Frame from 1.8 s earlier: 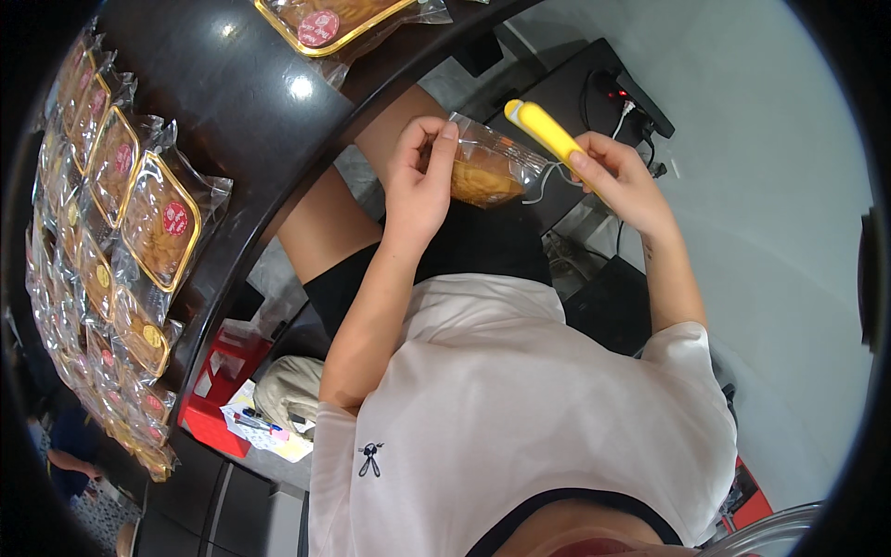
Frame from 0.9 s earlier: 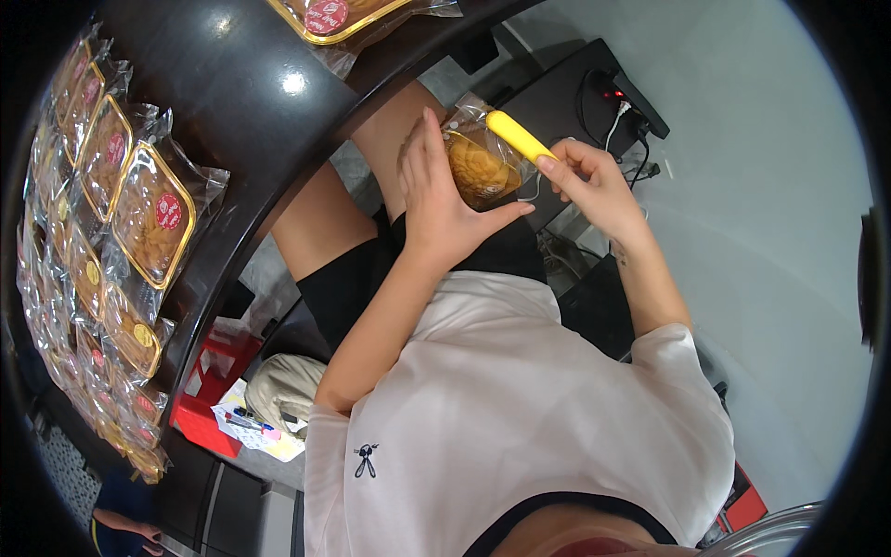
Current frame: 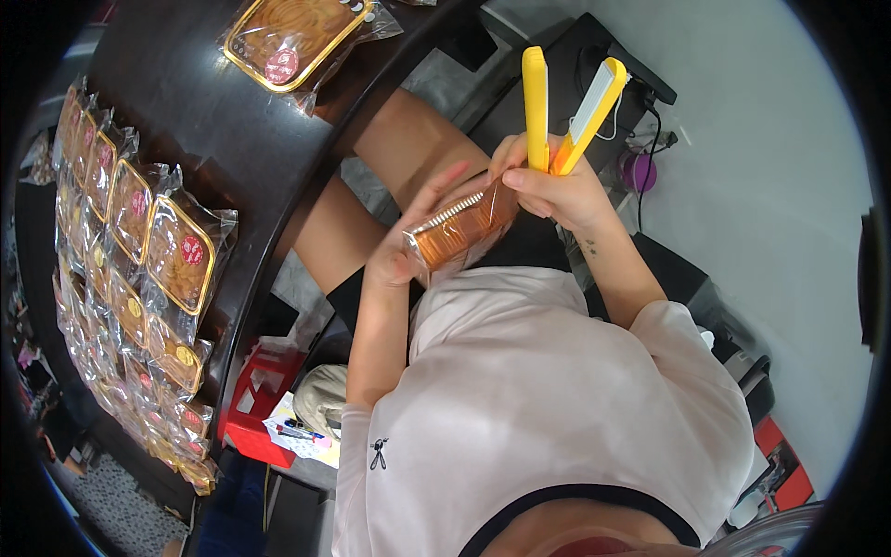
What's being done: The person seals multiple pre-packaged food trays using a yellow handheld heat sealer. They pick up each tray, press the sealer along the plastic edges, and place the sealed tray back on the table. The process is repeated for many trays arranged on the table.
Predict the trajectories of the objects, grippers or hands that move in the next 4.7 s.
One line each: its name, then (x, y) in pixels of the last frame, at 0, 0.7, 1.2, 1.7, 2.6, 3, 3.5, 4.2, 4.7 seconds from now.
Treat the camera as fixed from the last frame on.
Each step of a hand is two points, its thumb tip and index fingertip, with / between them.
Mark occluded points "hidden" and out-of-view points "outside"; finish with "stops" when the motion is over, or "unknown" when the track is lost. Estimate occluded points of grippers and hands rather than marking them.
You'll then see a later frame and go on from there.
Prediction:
yellow handheld heat sealer: (560, 128) (558, 151) (558, 153) (537, 192) (525, 190) (516, 175) (531, 143) (539, 147) (526, 132)
wrapped mooncake in gold tray: (459, 227) (478, 207) (480, 210) (474, 220) (482, 221) (488, 198) (492, 172) (479, 168) (473, 173)
left hand: (398, 268)/(463, 164) (457, 207)/(452, 211) (459, 209)/(455, 211) (466, 211)/(464, 212) (446, 208)/(446, 210) (466, 195)/(454, 171) (526, 204)/(429, 144) (499, 203)/(422, 148) (500, 212)/(410, 146)
right hand: (508, 176)/(507, 171) (522, 195)/(521, 183) (517, 197)/(522, 194) (558, 207)/(567, 172) (548, 207)/(558, 175) (538, 187)/(556, 178) (535, 138)/(551, 169) (543, 150)/(553, 172) (544, 146)/(556, 160)

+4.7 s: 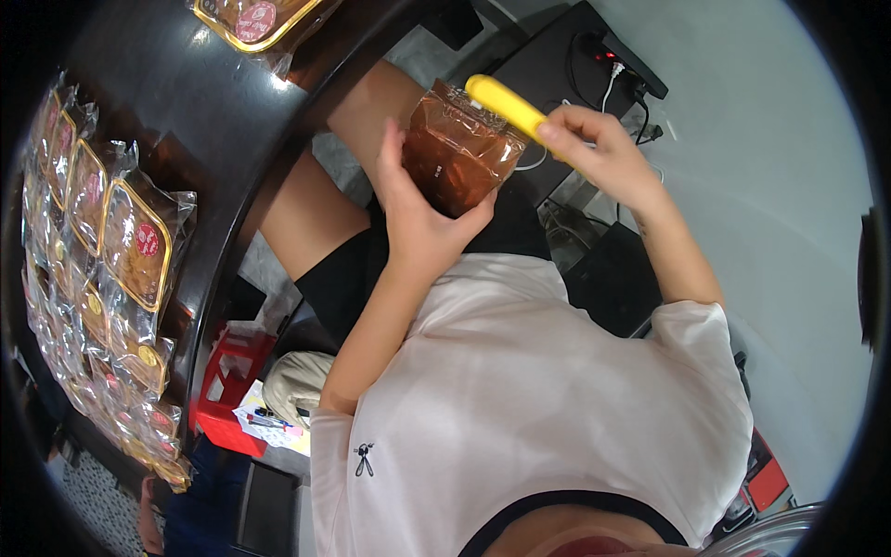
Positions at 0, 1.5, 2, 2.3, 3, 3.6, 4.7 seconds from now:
yellow handheld heat sealer: (519, 113) (504, 143) (511, 152) (504, 149) (536, 102) (520, 111) (522, 112)
wrapped mooncake in gold tray: (459, 153) (453, 184) (454, 186) (457, 186) (449, 190) (457, 199) (465, 204)
left hand: (486, 196)/(392, 121) (440, 128)/(435, 120) (426, 129)/(422, 129) (425, 127)/(424, 130) (409, 142)/(417, 139) (407, 161)/(412, 160) (422, 190)/(425, 177)
right hand: (540, 130)/(548, 145) (520, 158)/(529, 164) (525, 173)/(536, 161) (513, 165)/(531, 160) (538, 113)/(521, 131) (485, 141)/(482, 141) (488, 140)/(490, 121)

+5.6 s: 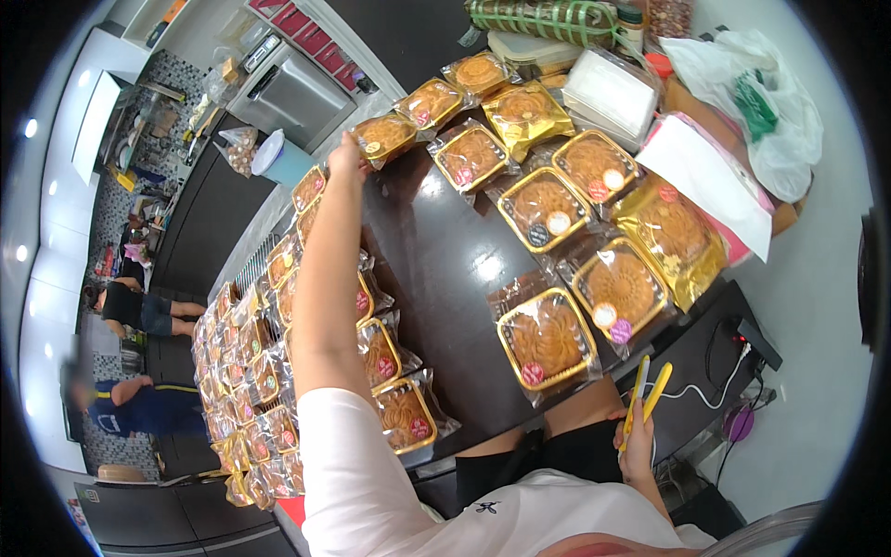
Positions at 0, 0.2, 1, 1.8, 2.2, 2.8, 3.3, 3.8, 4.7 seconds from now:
yellow handheld heat sealer: (643, 400) (646, 399) (647, 406) (589, 417) (605, 416) (642, 417) (643, 427) (664, 418) (653, 426)
wrapped mooncake with pink sticker: (405, 416) (405, 416) (405, 416) (411, 434) (427, 470) (574, 462) (572, 463) (593, 458) (607, 464)
left hand: (344, 130)/(359, 142) (363, 117)/(362, 142) (391, 463)/(427, 454) (395, 449)/(417, 451) (399, 471)/(418, 482) (551, 445)/(543, 455) (558, 446)/(566, 428) (571, 448)/(581, 435) (610, 455)/(610, 442)
right hand: (642, 402)/(630, 397) (645, 398)/(633, 394) (639, 423)/(633, 404) (587, 446)/(582, 425) (583, 447)/(583, 424) (606, 444)/(610, 435) (606, 447)/(611, 437) (626, 439)/(628, 433) (616, 448)/(617, 441)

